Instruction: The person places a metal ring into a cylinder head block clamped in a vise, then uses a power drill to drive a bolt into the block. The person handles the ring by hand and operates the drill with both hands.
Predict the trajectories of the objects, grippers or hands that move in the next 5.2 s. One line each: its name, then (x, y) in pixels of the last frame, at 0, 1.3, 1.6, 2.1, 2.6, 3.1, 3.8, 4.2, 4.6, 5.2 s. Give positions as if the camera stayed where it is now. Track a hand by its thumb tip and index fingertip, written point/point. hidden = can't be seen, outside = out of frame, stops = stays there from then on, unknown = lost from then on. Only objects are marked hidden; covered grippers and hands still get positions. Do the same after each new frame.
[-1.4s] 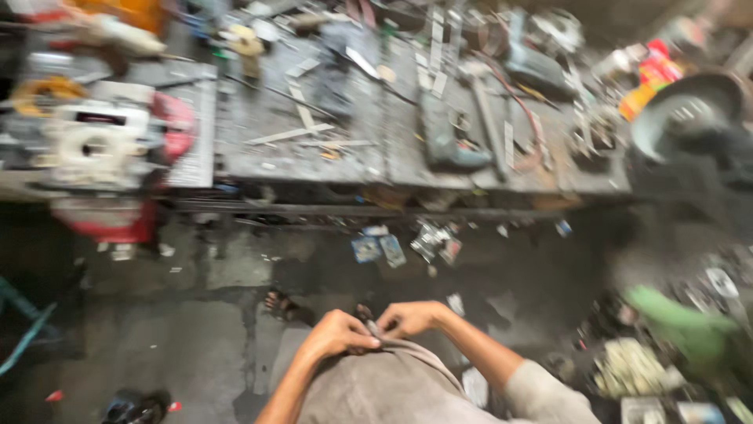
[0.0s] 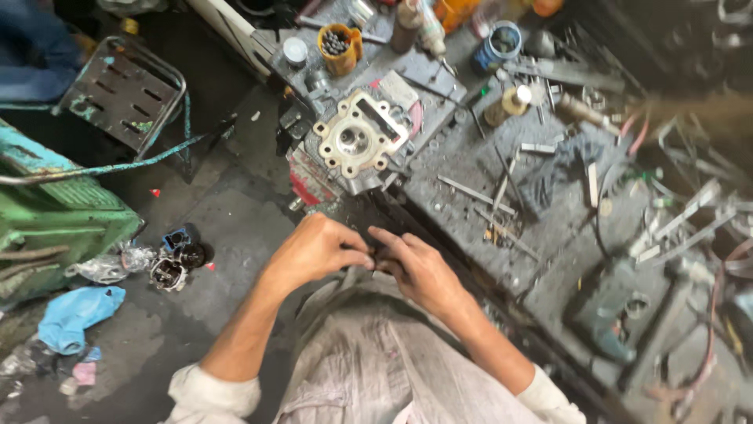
small metal engine valve: (376, 256) (353, 144) (347, 146) (355, 150) (353, 151) hidden hidden hidden hidden hidden
left hand: (370, 262)/(363, 248) (264, 181)/(249, 155) (248, 176)/(231, 151) (278, 183)/(269, 161) (291, 186)/(276, 161) (365, 209)/(341, 150) (350, 205)/(342, 150) (352, 206)/(344, 150) (347, 197)/(337, 147) (351, 184)/(336, 129)
right hand: (384, 263)/(373, 225) (358, 141)/(358, 126) (365, 158)/(354, 137) (377, 155)/(361, 141) (385, 164)/(362, 152) (404, 195)/(386, 192) (389, 176)/(370, 176) (386, 178)/(376, 178) (381, 172)/(370, 164) (379, 169)/(372, 171)

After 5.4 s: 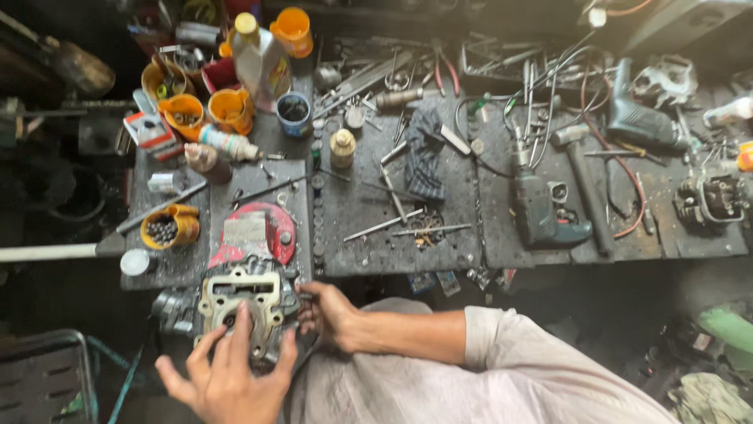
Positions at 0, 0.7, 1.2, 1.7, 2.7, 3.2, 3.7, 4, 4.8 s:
thin dark rubber tube: (382, 187) (382, 187) (382, 187) (382, 187) (348, 237) (324, 290) hidden hidden hidden
left hand: (281, 336)/(236, 311) (278, 329)/(221, 304) (307, 330)/(252, 299) (304, 324)/(254, 297) (303, 340)/(241, 310) (302, 332)/(240, 304) (296, 336)/(238, 296) (296, 336)/(231, 293) (288, 353)/(231, 295)
right hand: (297, 285)/(291, 300) (301, 282)/(296, 294) (304, 280)/(289, 287) (304, 279)/(294, 296) (360, 241)/(350, 242) (317, 296)/(310, 300) (313, 302)/(303, 300) (319, 297)/(307, 294) (320, 294)/(309, 287)

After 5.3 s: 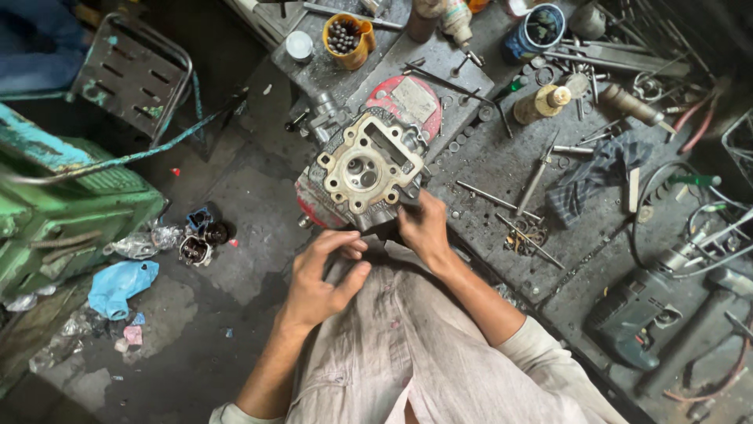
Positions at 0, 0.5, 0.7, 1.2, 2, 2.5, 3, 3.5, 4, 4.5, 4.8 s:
small metal engine valve: (368, 178) (368, 167) (368, 170) (377, 175) (385, 172) (377, 176) (376, 179) (363, 185) stops
left hand: (367, 264)/(355, 234) (368, 210)/(388, 198) (396, 166)/(416, 156) (394, 182)/(410, 175) (400, 187)/(413, 182) (396, 190)/(407, 186) (397, 187)/(409, 183) (341, 271)/(360, 242) (285, 108)/(260, 62) (318, 90)/(309, 44) (316, 92)/(309, 43)
right hand: (401, 204)/(400, 195) (417, 177)/(418, 160) (408, 186)/(426, 156) (395, 191)/(411, 164) (403, 187)/(404, 172) (390, 182)/(411, 160) (398, 180)/(431, 161) (425, 192)/(450, 164) (427, 206)/(427, 198) (425, 220)/(424, 213) (420, 220)/(417, 214)

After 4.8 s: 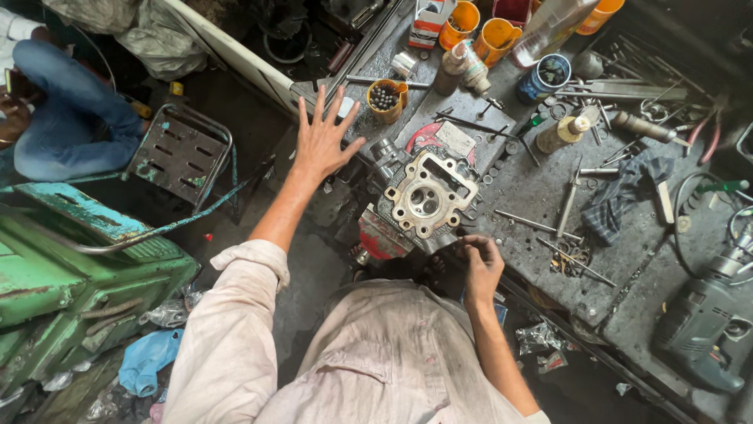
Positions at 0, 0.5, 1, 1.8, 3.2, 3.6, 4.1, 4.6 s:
dark checked rag: (624, 194) (624, 194) (624, 194) (630, 189) (589, 252) (641, 196) (612, 183) (612, 183)
left hand: (365, 139)/(357, 100) (429, 234)/(423, 178) (477, 249)/(428, 200) (551, 322)/(545, 287) (586, 318)/(580, 260) (507, 341)/(504, 312) (439, 236)/(437, 234) (449, 209)/(459, 199)
right hand: (469, 245)/(466, 239) (449, 248)/(449, 231) (442, 243)/(449, 249) (613, 199)/(671, 188) (626, 235)/(593, 221) (731, 188)/(733, 176) (478, 225)/(465, 225) (458, 230)/(467, 210)

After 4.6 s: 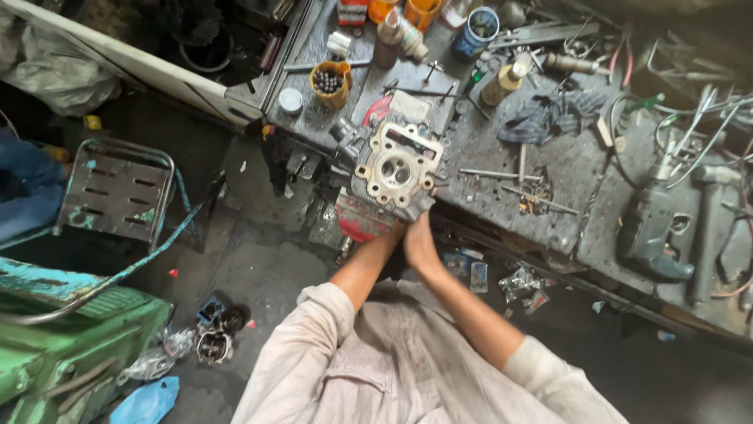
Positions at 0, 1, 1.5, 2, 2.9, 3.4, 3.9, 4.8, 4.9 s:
small metal engine valve: (401, 175) (401, 182) (402, 184) (403, 187) (396, 189) (384, 192) (377, 191) (385, 184) (382, 184)
left hand: (415, 174)/(421, 164) (413, 203)/(419, 190) (410, 204)/(415, 189) (411, 199)/(418, 183) (410, 198)/(421, 181) (405, 210)/(422, 199) (416, 206)/(430, 195) (404, 185)/(433, 174) (399, 182)/(426, 172)
right hand: (429, 191)/(432, 172) (407, 184)/(423, 160) (411, 192)/(424, 167) (418, 195)/(414, 182) (412, 192)/(429, 160) (417, 174)/(457, 147) (425, 171)/(450, 145) (425, 187)/(447, 157) (425, 192)/(439, 162)

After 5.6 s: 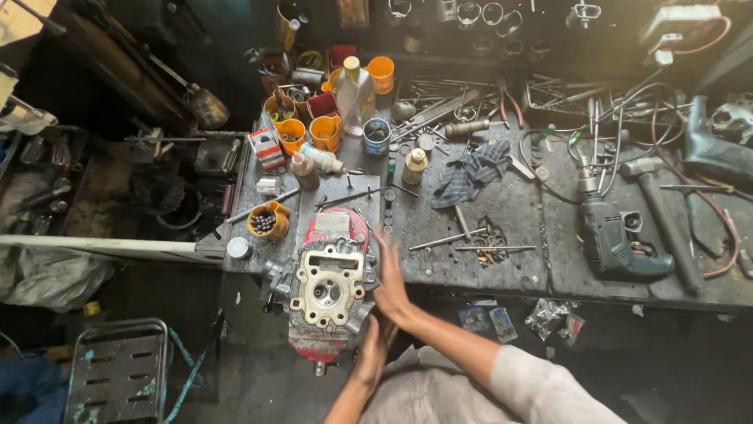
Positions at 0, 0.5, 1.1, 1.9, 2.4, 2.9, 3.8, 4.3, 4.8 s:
thin dark rubber tube: hidden (380, 311) (423, 216) stops
curved grey rubber tube: hidden hidden hidden hidden outside (418, 49) (383, 304) hidden hidden
left hand: (372, 318)/(386, 304) (369, 324)/(378, 322) (403, 381)/(415, 362) (333, 276)/(324, 270) (335, 278)/(322, 276) (350, 287)/(337, 282) (370, 342)/(337, 287) (368, 341)/(335, 284) (368, 344)/(338, 272)
right hand: (372, 272)/(381, 229) (405, 331)/(399, 316) (397, 281)/(391, 270) outside outside (441, 1)/(428, 10) (372, 310)/(365, 307) (377, 305)/(372, 311) (376, 305)/(362, 306)

